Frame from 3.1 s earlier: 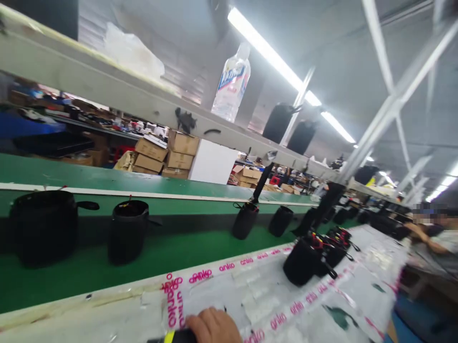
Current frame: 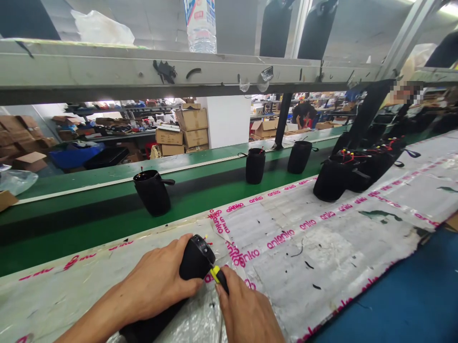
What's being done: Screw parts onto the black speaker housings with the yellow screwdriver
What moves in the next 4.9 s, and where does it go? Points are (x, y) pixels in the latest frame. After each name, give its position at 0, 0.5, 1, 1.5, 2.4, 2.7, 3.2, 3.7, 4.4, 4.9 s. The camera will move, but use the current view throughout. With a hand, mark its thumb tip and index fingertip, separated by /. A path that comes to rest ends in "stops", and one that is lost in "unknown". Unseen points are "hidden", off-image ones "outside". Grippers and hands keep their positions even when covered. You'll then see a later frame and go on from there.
black speaker housing: (176, 283) (179, 284) (184, 280) (186, 284) (178, 283) (182, 283) (172, 284) (161, 285) (191, 287) (193, 269)
yellow and black hand tool: (218, 276) (219, 277) (221, 266) (222, 270) (213, 264) (216, 264) (216, 264) (207, 256) (241, 283) (231, 281)
left hand: (199, 279)/(199, 245) (198, 277)/(197, 248) (198, 271)/(196, 252) (201, 272)/(196, 251) (197, 266)/(193, 250) (200, 269)/(193, 255) unknown
right hand: (219, 289)/(217, 273) (227, 288)/(224, 277) (230, 280)/(229, 280) (233, 284)/(231, 282) (218, 275)/(219, 275) (227, 278)/(224, 275) (234, 286)/(223, 277) (212, 268)/(212, 269) (243, 293)/(238, 286) (234, 293)/(230, 284)

